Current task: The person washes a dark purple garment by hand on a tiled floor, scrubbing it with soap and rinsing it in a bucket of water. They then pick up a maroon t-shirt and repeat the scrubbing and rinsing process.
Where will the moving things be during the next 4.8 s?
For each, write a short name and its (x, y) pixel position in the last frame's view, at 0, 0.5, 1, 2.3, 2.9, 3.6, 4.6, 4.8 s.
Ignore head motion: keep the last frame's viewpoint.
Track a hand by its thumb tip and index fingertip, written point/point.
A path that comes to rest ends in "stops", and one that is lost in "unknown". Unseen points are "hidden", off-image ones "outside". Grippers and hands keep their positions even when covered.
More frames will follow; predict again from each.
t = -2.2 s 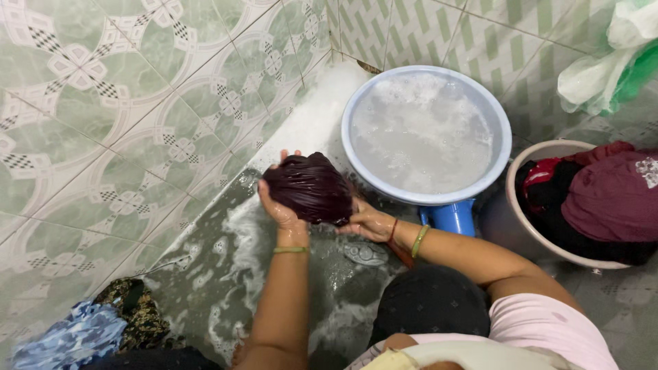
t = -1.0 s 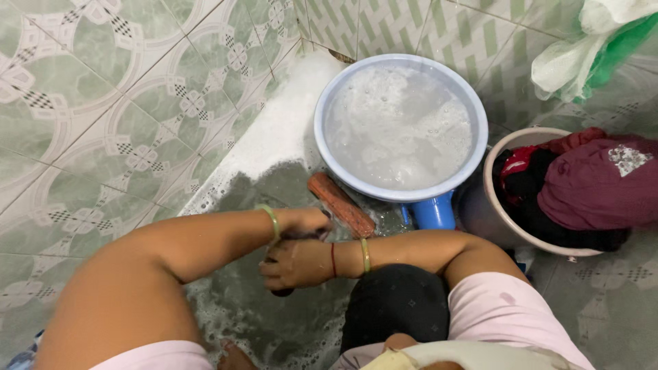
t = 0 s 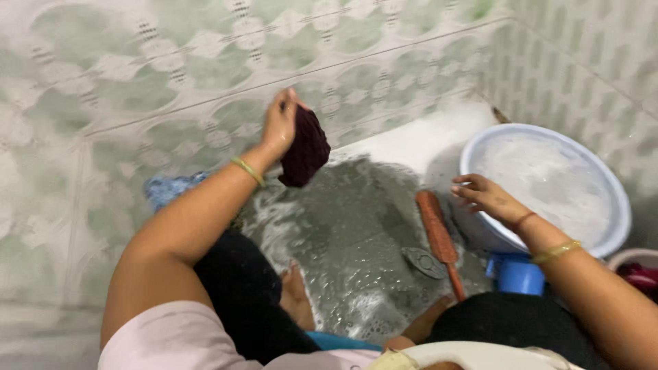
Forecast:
dark purple garment: (304, 146) (202, 220) stops
maroon printed t-shirt: outside outside outside (562, 215) (402, 252) (408, 251) (386, 261) (387, 256)
left hand: (291, 94)/(299, 107) (228, 100)/(223, 101) (368, 217)/(367, 221) (408, 222)/(410, 220) (386, 201)/(385, 195) (397, 233)/(391, 228) (395, 224)/(393, 209) (385, 219)/(381, 215)
right hand: (457, 188)/(454, 183) (460, 236)/(462, 210) (492, 219)/(494, 202) (619, 220)/(621, 203) (444, 221)/(454, 218) (448, 201)/(444, 194) (413, 230)/(409, 221) (422, 214)/(417, 208)

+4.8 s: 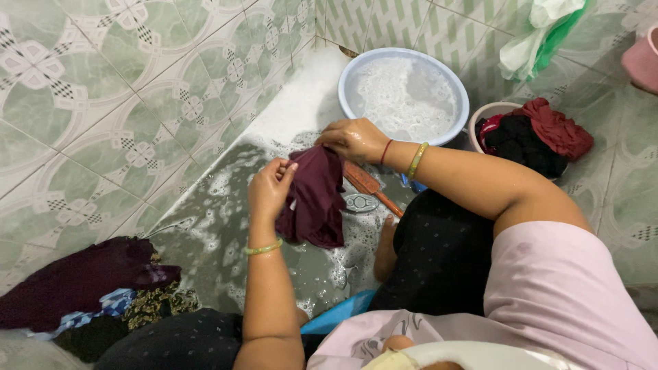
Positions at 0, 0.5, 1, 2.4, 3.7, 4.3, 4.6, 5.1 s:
maroon printed t-shirt: (314, 197) (334, 173) (313, 163) (265, 162) (275, 164) stops
white soap bar: hidden hidden hidden hidden (317, 181) (293, 192) (293, 192) (285, 205)
left hand: (297, 167)/(291, 165) (301, 201)/(286, 192) (242, 157)/(229, 135) (174, 130)/(174, 130) (311, 245)/(278, 225) (297, 225)/(280, 213) (303, 248)/(307, 223) (300, 245)/(307, 225)
right hand: (327, 146)/(320, 142) (348, 99)/(346, 99) (385, 96)/(390, 90) (293, 166)/(280, 155) (313, 181)/(323, 163) (393, 101)/(395, 102) (285, 176)/(280, 165) (276, 184)/(265, 179)

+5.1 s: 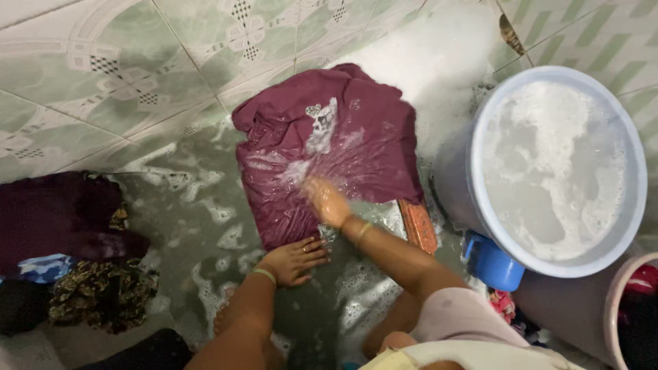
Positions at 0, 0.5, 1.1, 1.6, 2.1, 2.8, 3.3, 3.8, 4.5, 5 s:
maroon printed t-shirt: (324, 146) (325, 146) (323, 147) (325, 148) (325, 147) (336, 143) (331, 144) (333, 145) (334, 145) (343, 121)
white soap bar: (316, 211) (298, 225) (372, 148) (347, 168) (293, 187) (329, 133) (327, 132) (340, 143) (320, 174) (398, 126)
left hand: (310, 277)/(330, 258) (307, 277)/(328, 258) (306, 279)/(325, 262) (304, 278)/(324, 260) (304, 278)/(323, 259) (305, 281)/(324, 261) (303, 280)/(322, 261) (303, 280)/(322, 261) (305, 278)/(322, 254) (350, 174)/(333, 136)
right hand: (321, 187)/(311, 176) (305, 209)/(297, 202) (348, 163)/(349, 157) (338, 178)/(332, 167) (307, 183)/(298, 179) (310, 153)/(310, 144) (311, 151)/(312, 144) (320, 156)/(325, 154) (322, 185)/(322, 167) (409, 118)/(402, 118)

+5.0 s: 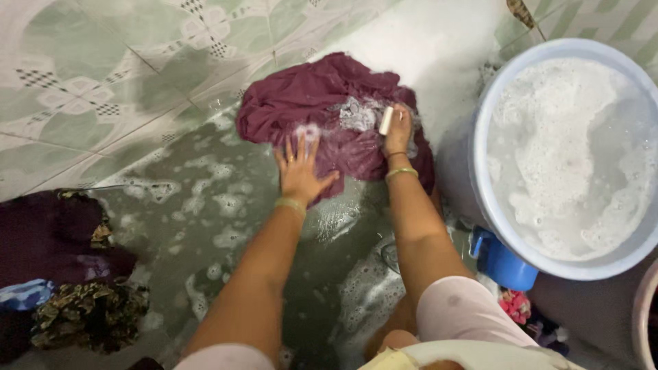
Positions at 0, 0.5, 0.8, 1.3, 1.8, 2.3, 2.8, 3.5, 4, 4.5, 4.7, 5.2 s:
maroon printed t-shirt: (331, 118) (325, 154) (317, 165) (314, 173) (312, 171) (312, 173) (312, 170) (311, 175) (318, 172) (319, 170) (323, 169) (328, 167)
white soap bar: (388, 120) (294, 222) (347, 125) (319, 147) (311, 149) (285, 164) (292, 172) (314, 122) (283, 159) (259, 226) (262, 144) (296, 116)
left hand: (336, 177)/(316, 138) (306, 273)/(302, 262) (302, 281)/(298, 264) (301, 281)/(299, 250) (297, 282)/(289, 257) (297, 281)/(291, 259) (296, 283)/(291, 259) (294, 284)/(289, 257) (295, 283)/(291, 255) (298, 284)/(292, 262) (296, 282)/(289, 260) (297, 281)/(291, 253)
right hand: (398, 112)/(391, 111) (296, 214)/(288, 213) (329, 138)/(333, 127) (307, 155)/(310, 153) (313, 157)/(305, 140) (297, 174)/(284, 165) (275, 191)/(262, 184) (303, 139)/(303, 128) (281, 164)/(288, 146) (253, 211)/(250, 204) (256, 160)/(258, 156) (286, 128)/(288, 118)

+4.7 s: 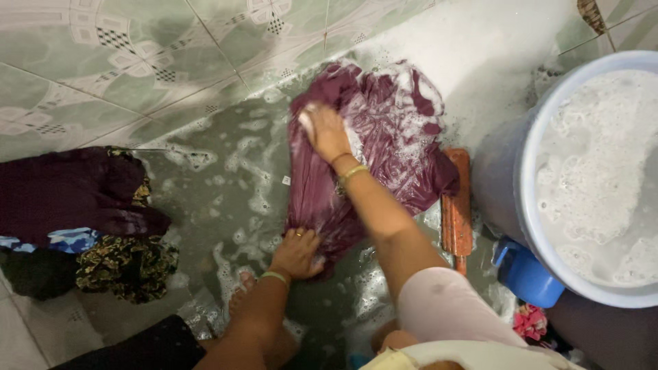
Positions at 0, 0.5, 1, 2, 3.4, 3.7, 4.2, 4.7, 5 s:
maroon printed t-shirt: (365, 154) (371, 152) (368, 157) (365, 155) (390, 131) (388, 128) (368, 141) (361, 135) (361, 137)
white soap bar: (308, 120) (347, 95) (386, 83) (401, 165) (471, 220) stops
grey oval scrub brush: hidden hidden hidden (439, 257) (419, 217) (417, 217) (401, 200) (347, 201) (403, 135)
left hand: (323, 262)/(318, 239) (324, 261)/(322, 233) (327, 259)/(325, 232) (328, 254)/(327, 229) (380, 150)/(378, 123) (368, 169)/(371, 141) (336, 286)/(354, 246) (330, 285)/(348, 250) (328, 285)/(348, 252)
right hand: (301, 136)/(303, 132) (336, 107)/(340, 96) (367, 95)/(360, 92) (388, 166)/(394, 154) (400, 215)/(431, 203) (399, 214)/(428, 202) (385, 199)/(416, 190) (345, 213)/(339, 193) (370, 156)/(381, 139)

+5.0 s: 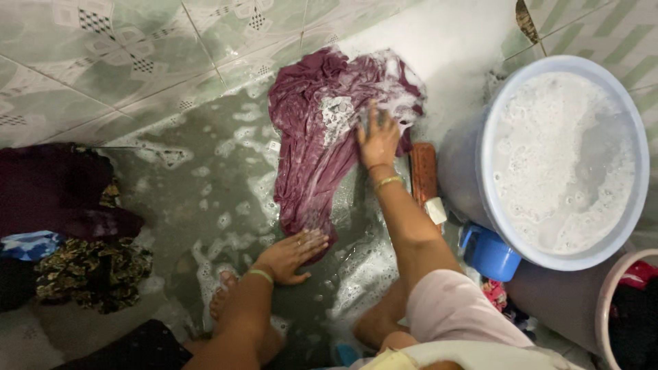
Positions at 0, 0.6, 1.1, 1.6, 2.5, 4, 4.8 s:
maroon printed t-shirt: (334, 128) (333, 121) (339, 119) (356, 144) (348, 188) (350, 183) (353, 213)
grey oval scrub brush: (374, 123) (297, 204) (388, 157) (391, 158) (341, 209) (413, 185) hidden
left hand: (311, 276)/(328, 241) (309, 275)/(325, 241) (327, 227)/(307, 186) (362, 249)/(357, 223) (333, 258)/(331, 246) (337, 257)/(331, 249) (352, 170)/(346, 141)
right hand: (344, 146)/(354, 129) (302, 210)/(283, 202) (371, 165)/(386, 149) (377, 167)/(395, 146) (347, 212)/(328, 195) (402, 180)/(416, 170) (351, 186)/(358, 158)

